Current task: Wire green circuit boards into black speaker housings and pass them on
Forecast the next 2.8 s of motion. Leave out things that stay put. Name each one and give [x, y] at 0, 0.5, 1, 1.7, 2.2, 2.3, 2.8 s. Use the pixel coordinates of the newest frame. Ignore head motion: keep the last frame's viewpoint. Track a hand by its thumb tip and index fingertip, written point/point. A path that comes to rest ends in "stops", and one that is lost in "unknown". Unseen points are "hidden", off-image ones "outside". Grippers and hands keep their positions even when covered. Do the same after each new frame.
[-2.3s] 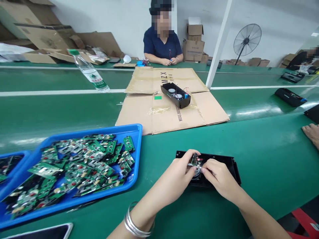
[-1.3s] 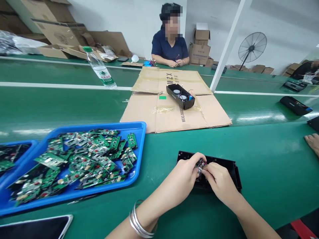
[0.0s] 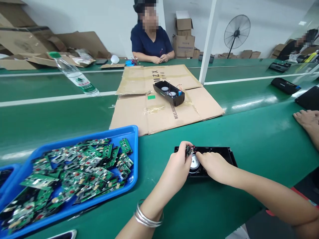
left hand: [191, 155]/[194, 149] [192, 156]/[193, 150] [192, 155]/[195, 151] [190, 158]/[195, 151] [191, 156]/[196, 154] [192, 156]/[196, 154] [191, 159]/[199, 156]
right hand: [209, 164]/[200, 161] [210, 167]/[206, 172] [203, 156]/[205, 161] [201, 154]/[200, 157] [199, 159]/[201, 166] [200, 159]/[202, 167] [200, 156]/[198, 156]

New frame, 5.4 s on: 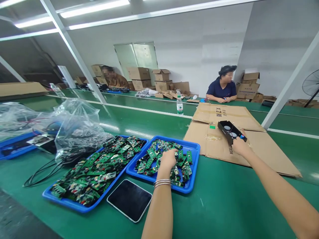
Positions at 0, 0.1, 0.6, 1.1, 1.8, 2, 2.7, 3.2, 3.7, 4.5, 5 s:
black speaker housing: hidden [233, 138] [236, 154] [271, 223] stops
green circuit board: hidden hidden [209, 153] [228, 175] [240, 185] [242, 187] [244, 190] [250, 192] [252, 199] [259, 197] [254, 194]
left hand: [179, 155]/[177, 152] [180, 154]/[178, 152] [205, 146]/[201, 149] [228, 158]/[221, 163] [244, 169]/[234, 169] [244, 174]/[240, 171] [255, 191]/[250, 185] [258, 201]/[256, 190] [260, 206]/[256, 192] [264, 199]/[257, 191] [258, 196]/[254, 191]

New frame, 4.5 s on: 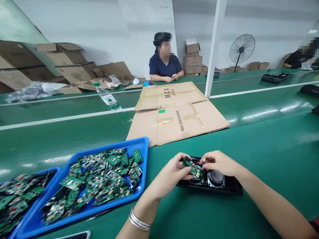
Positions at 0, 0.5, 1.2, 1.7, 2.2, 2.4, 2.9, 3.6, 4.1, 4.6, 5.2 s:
green circuit board: [193, 168] [191, 166] [191, 167] [187, 168] [186, 168] [186, 165] [190, 164] [189, 163] [190, 165] [190, 164] [193, 165]
left hand: [195, 168]/[193, 162] [193, 166]/[191, 163] [192, 171]/[195, 167] [191, 171]/[191, 165] [192, 172]/[190, 166] [191, 167]/[188, 163] [193, 166]/[190, 163] [193, 163]/[191, 153] [193, 165]/[194, 156] [194, 165]/[193, 161] [194, 165]/[197, 163]
right hand: [203, 168]/[201, 168] [198, 169]/[200, 178] [198, 172]/[199, 170] [196, 170]/[198, 171] [207, 169]/[202, 168] [207, 169]/[203, 168] [201, 170]/[201, 174] [199, 170]/[199, 176] [199, 173]/[198, 178] [200, 170]/[200, 175] [198, 170]/[198, 170]

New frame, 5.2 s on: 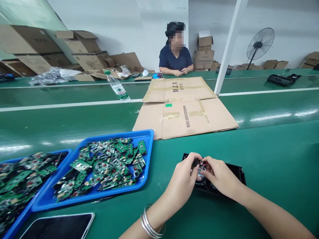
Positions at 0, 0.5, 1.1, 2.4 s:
green circuit board: [198, 164] [198, 164] [197, 164] [201, 175]
left hand: [199, 165]/[202, 163] [198, 164]/[201, 162] [198, 166]/[200, 163] [199, 163]/[193, 173]
right hand: [203, 170]/[202, 170] [203, 169]/[206, 171] [203, 169]/[198, 164] [214, 206]/[201, 161]

